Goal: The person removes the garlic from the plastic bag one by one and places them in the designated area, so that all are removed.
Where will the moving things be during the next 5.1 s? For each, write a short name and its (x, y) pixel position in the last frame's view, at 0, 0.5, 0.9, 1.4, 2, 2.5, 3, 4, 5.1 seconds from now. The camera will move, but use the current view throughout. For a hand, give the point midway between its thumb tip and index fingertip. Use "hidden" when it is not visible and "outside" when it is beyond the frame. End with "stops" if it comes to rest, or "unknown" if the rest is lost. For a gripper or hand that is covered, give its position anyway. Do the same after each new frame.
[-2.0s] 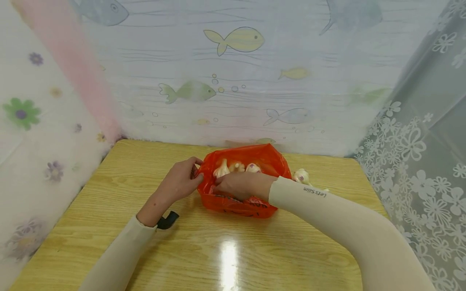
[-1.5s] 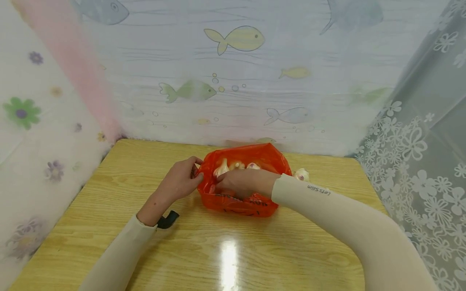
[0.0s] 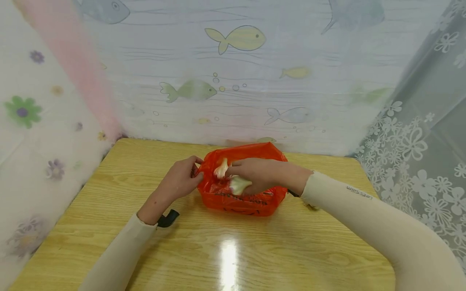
white garlic bulb: (239, 185) (246, 178) (251, 172) (263, 168) (283, 166) (306, 169) (326, 167) (327, 178) (325, 182)
right hand: (233, 186) (240, 179) (246, 173) (259, 168) (281, 167) (304, 169) (325, 167) (326, 176) (326, 181)

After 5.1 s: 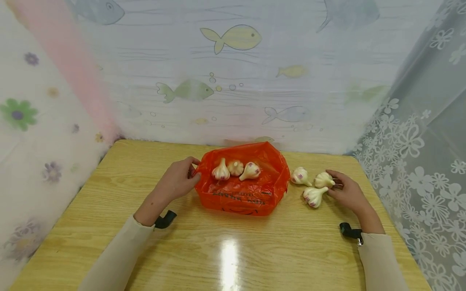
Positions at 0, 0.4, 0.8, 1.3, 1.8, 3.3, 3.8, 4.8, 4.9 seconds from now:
right hand: (324, 179) (329, 179) (337, 171) (326, 165) (311, 156) (253, 161) (245, 168) (240, 177) (240, 177)

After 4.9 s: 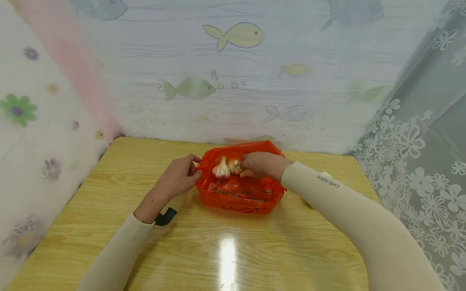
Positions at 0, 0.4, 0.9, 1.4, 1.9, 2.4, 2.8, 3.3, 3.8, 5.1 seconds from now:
white garlic bulb: (248, 173) (250, 176) (250, 177) (248, 174) (248, 172) (249, 169) (256, 167) (266, 165) (281, 165) (309, 181)
right hand: (241, 176) (244, 176) (244, 178) (246, 176) (244, 173) (242, 169) (248, 167) (257, 165) (274, 164) (305, 182)

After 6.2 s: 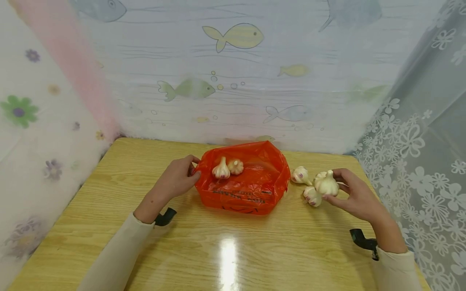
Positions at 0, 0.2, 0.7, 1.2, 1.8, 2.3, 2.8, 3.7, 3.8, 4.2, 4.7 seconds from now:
white garlic bulb: (328, 185) (332, 186) (340, 186) (341, 192) (338, 198) (334, 198) (332, 202) stops
right hand: (324, 187) (328, 187) (335, 185) (336, 191) (333, 198) (330, 199) (336, 196) (326, 177) (323, 175) (306, 166) (290, 157)

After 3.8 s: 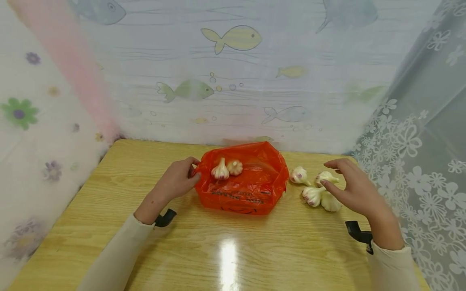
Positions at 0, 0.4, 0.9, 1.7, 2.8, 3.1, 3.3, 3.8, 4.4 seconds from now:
right hand: (321, 175) (304, 166) (288, 157) (261, 160) (234, 164) (230, 165) (229, 166) (231, 172) (231, 172)

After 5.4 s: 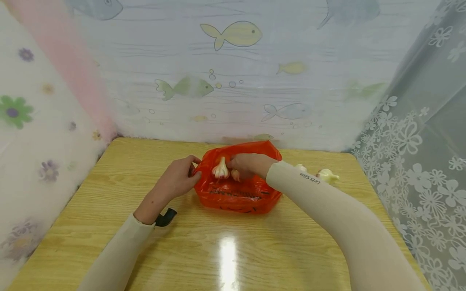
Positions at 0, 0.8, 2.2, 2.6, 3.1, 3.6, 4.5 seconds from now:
white garlic bulb: (235, 174) (236, 172) (245, 165) (252, 165) (262, 167) (272, 171) (293, 181)
right hand: (233, 175) (234, 174) (238, 168) (243, 167) (255, 168) (264, 171) (287, 181)

